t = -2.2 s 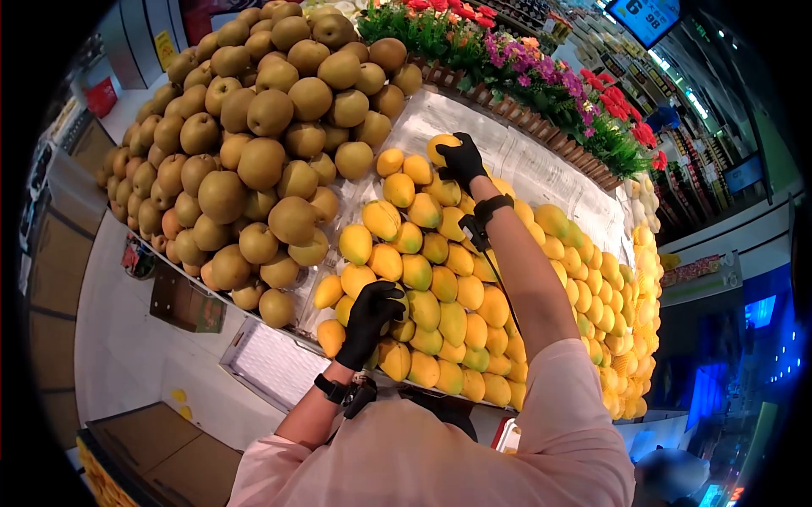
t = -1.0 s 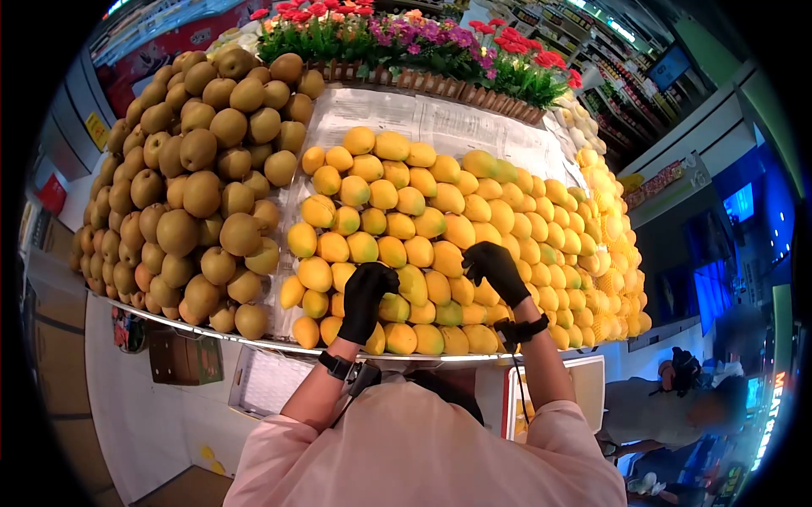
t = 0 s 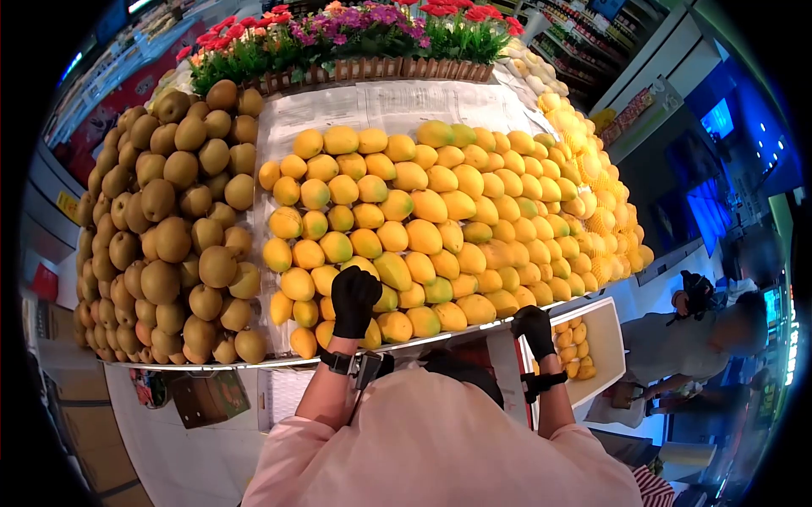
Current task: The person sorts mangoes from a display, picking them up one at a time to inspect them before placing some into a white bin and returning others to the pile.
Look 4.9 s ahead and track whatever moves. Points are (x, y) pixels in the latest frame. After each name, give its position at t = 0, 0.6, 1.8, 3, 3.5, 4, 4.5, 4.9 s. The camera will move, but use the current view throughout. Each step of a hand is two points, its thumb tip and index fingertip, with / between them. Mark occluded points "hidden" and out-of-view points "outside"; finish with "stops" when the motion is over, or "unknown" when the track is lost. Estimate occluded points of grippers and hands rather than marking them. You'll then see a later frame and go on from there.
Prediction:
yellow mango: hidden hidden hidden (512, 360) (559, 343) (573, 295) (548, 303) (544, 299)
left hand: (354, 268)/(351, 288) (355, 269)/(351, 290) (418, 279)/(416, 300) (442, 323)/(444, 339) (457, 314)/(459, 332) (508, 316)/(510, 311) (526, 306)/(535, 312) (543, 312)/(540, 302)
right hand: (518, 319)/(517, 316) (533, 328)/(531, 331) (532, 372)/(532, 378) (506, 361)/(509, 356) (561, 351)/(560, 338) (584, 301)/(573, 284) (569, 301)/(552, 284) (559, 301)/(544, 284)

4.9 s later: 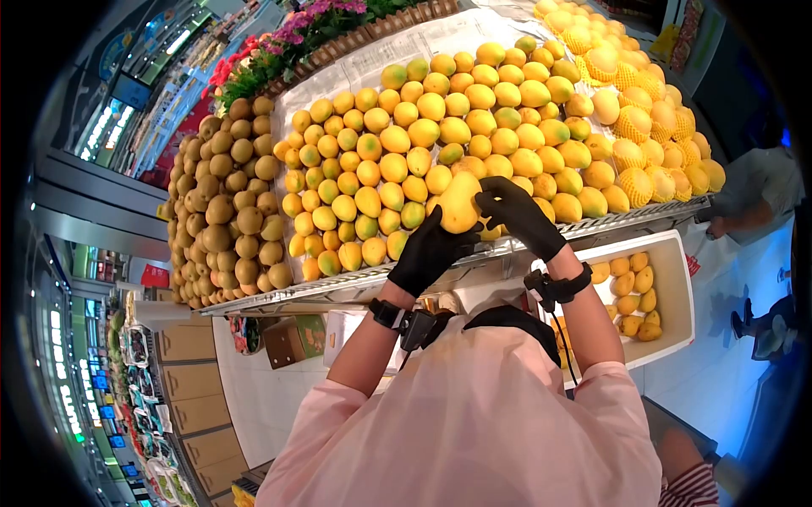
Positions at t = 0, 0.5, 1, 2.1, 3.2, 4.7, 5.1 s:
yellow mango: (459, 203) (466, 201) (468, 203) (453, 217) (423, 210) (292, 122) (296, 128)
left hand: (440, 216)/(467, 209) (475, 226)/(441, 185) (474, 227)/(446, 186) (453, 238)/(435, 203) (356, 216)/(358, 199) (278, 267)/(282, 261) (282, 270)/(284, 265)
right hand: (474, 203)/(477, 189) (474, 222)/(470, 176) (471, 217)/(469, 179) (456, 226)/(449, 196) (395, 203)/(403, 194) (266, 132)/(273, 125) (274, 133)/(286, 131)

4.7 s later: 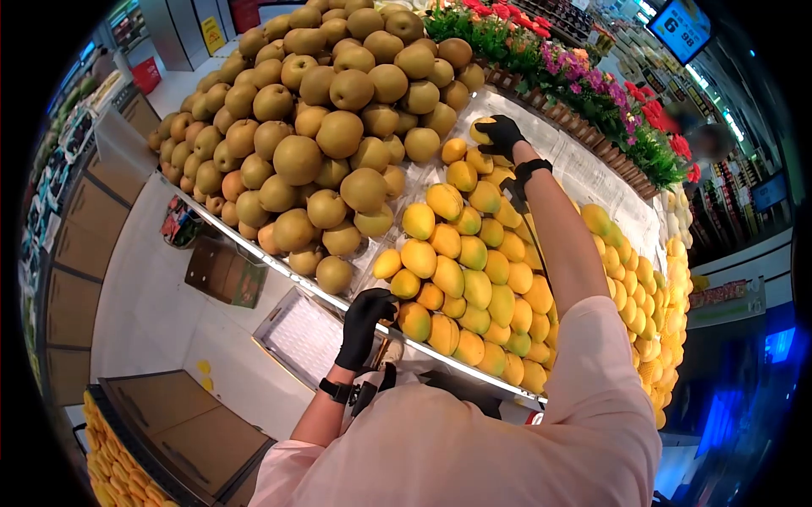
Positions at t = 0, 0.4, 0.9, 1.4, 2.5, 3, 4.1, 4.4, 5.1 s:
left hand: (383, 302)/(388, 295) (380, 306)/(384, 299) (431, 299)/(437, 301) (475, 296)/(472, 309) (513, 306)/(499, 321) (546, 348)/(541, 360) (562, 397)/(552, 407) stops
right hand: (476, 123)/(481, 122) (470, 126)/(479, 137) (540, 201)/(537, 210) (578, 360)/(576, 377) (534, 450)/(531, 452) (524, 458)/(521, 462) (519, 452)/(515, 454) (529, 446)/(523, 448) (530, 438)/(521, 443)

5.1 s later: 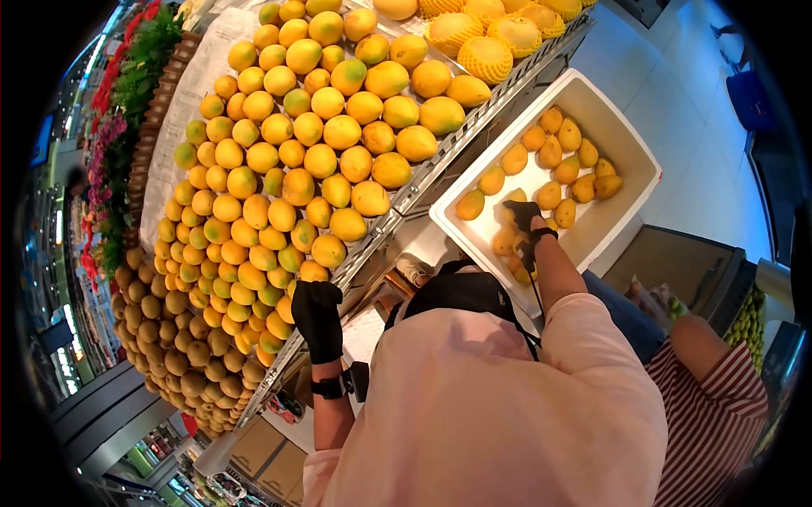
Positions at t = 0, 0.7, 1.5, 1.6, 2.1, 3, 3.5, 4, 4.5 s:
yellow mango with greenish tint: (510, 207) (498, 170) (327, 224) (319, 232) (294, 244) (292, 247) (296, 238) (282, 251) (254, 278)
left hand: (305, 285)/(314, 301) (293, 277)/(308, 288) (316, 275)/(297, 253) (328, 271)/(300, 248) (323, 264)/(299, 246) (321, 267)/(288, 237) (325, 258)/(264, 254) (297, 270)/(261, 249) (265, 291)/(249, 265)
right hand: (504, 202)/(509, 214) (512, 183)/(492, 162) (345, 239)/(324, 196) (337, 249)/(319, 200) (318, 251)/(305, 212) (316, 258)/(298, 203) (315, 246)/(317, 210) (305, 257)/(297, 220) (268, 297)/(257, 257)

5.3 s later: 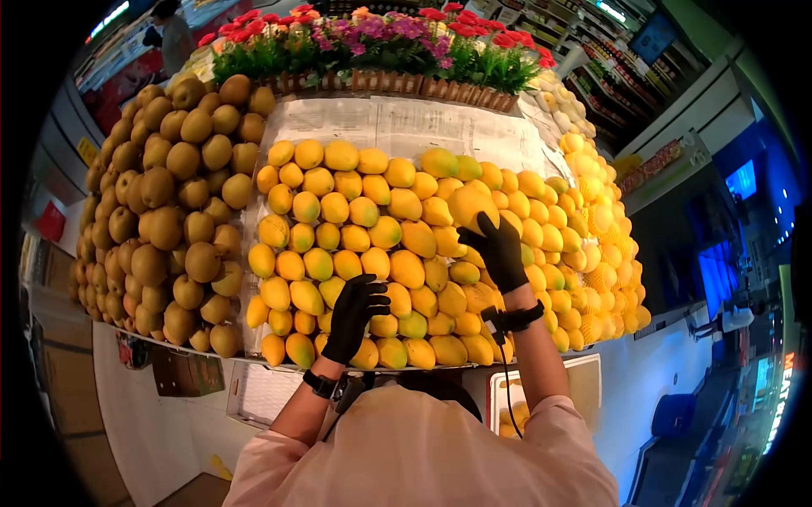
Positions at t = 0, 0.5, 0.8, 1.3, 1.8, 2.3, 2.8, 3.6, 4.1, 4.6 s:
yellow mango with greenish tint: (473, 209) (414, 136) (410, 142) (413, 148) stops
left hand: (367, 292)/(375, 279) (319, 306)/(322, 291) (305, 313)/(308, 297) (309, 308)/(313, 292) (324, 306)/(332, 316) (336, 300)/(334, 302) (344, 290)/(349, 297) (357, 297)/(363, 296) (410, 290)/(417, 295) (452, 293)/(456, 309)
right hand: (481, 220)/(473, 216) (412, 134)/(415, 140) (398, 142)/(411, 151) (429, 144)/(436, 154) (464, 222)/(460, 228) (485, 348)/(486, 347) (496, 372)/(493, 372) (485, 406)/(484, 411) (500, 419)/(499, 426) (501, 427)/(499, 432)

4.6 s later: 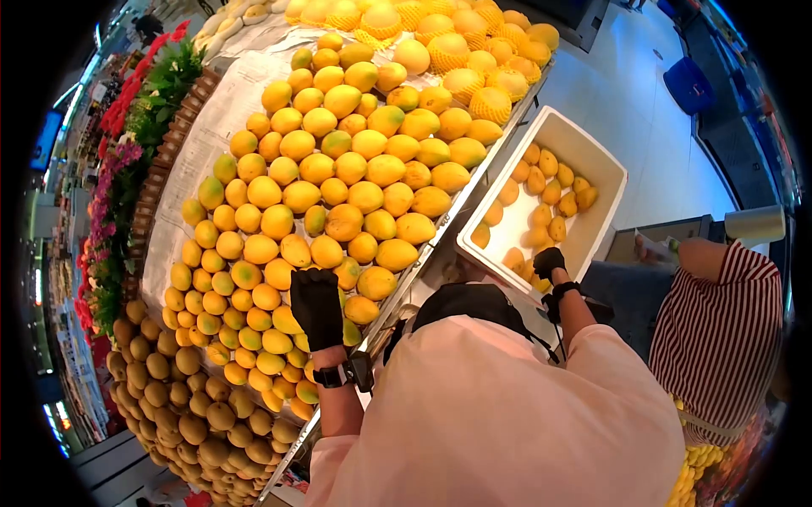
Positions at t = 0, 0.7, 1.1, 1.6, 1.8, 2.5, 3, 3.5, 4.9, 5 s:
orange-yellow mango: (535, 237) (535, 237) (527, 239) (524, 229) (534, 211) (431, 159) (308, 238) (280, 266) (303, 285) (303, 287)
left hand: (291, 274)/(304, 283) (338, 257)/(352, 266) (343, 275)/(355, 283) (345, 276)/(356, 288) (329, 279)/(341, 291) (287, 297)/(299, 306) (295, 299)/(290, 276) (318, 289)/(300, 273) (328, 305)/(284, 282) (322, 306)/(282, 283)
right hand: (531, 260)/(534, 266) (538, 237)/(549, 233) (523, 233)/(535, 230) (526, 241)/(527, 226) (537, 221)/(535, 209) (427, 199)/(422, 170) (320, 260)/(310, 225) (305, 278)/(298, 248) (319, 304)/(290, 253) (318, 306)/(288, 254)

